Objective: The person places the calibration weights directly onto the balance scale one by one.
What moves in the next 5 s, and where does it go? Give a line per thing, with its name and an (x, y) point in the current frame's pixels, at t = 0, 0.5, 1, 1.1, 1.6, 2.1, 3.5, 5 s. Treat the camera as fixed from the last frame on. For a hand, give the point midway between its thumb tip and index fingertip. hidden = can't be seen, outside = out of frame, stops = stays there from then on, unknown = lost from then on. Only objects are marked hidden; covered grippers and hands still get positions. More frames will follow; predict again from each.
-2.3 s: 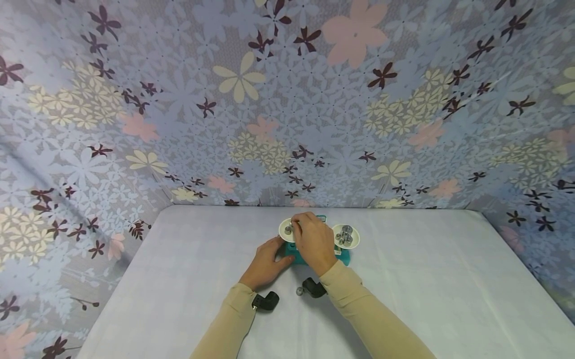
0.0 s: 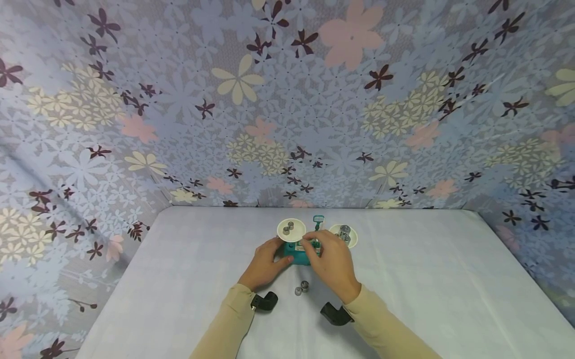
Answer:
right hand: (309, 239) (313, 253) (313, 266) (313, 268) (313, 274) (313, 277) (311, 282) (313, 278)

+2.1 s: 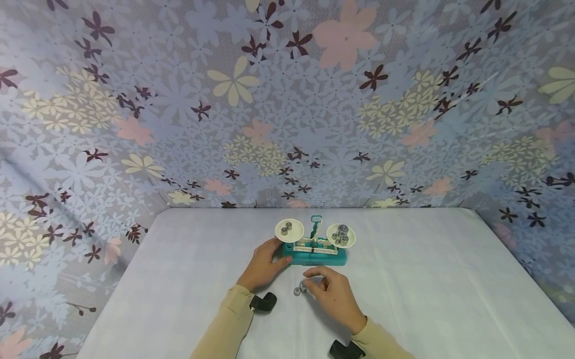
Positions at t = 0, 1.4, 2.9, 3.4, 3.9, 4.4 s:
larger silver calibration weight: (303, 286) (303, 286) (303, 283) (303, 278) (300, 270) (299, 260)
right hand: (311, 277) (309, 282) (311, 278) (311, 273) (309, 264) (307, 256)

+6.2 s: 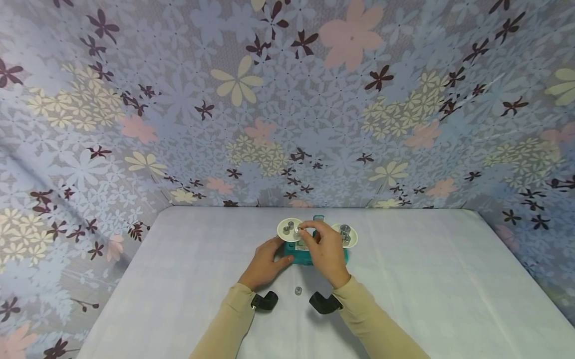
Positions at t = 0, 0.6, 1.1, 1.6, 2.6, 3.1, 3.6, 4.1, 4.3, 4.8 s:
right hand: (306, 228) (304, 225) (304, 225) (304, 224) (305, 229) (306, 239) (307, 251) (308, 261) (306, 265) (306, 271)

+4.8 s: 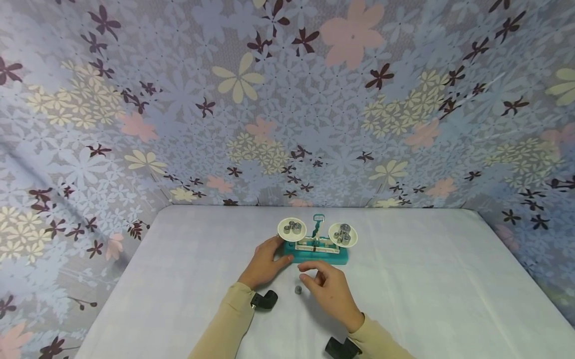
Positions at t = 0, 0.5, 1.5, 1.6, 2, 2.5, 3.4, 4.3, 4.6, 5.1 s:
small silver calibration weight: (298, 289) (298, 289) (298, 289) (296, 289) (297, 290) (297, 290) (298, 282) (294, 265) (293, 257) (292, 247)
right hand: (306, 270) (305, 275) (302, 284) (302, 284) (302, 286) (303, 286) (304, 278) (301, 261) (300, 254) (300, 244)

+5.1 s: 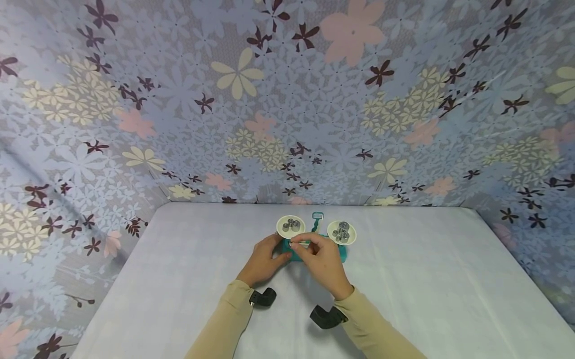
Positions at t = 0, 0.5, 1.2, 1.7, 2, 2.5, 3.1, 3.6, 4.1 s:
small silver calibration weight: (291, 244) (291, 237) (289, 232) stops
right hand: (299, 242) (298, 235) (296, 229) (295, 229) (294, 230) (293, 230) (293, 230) (294, 229) (299, 231)

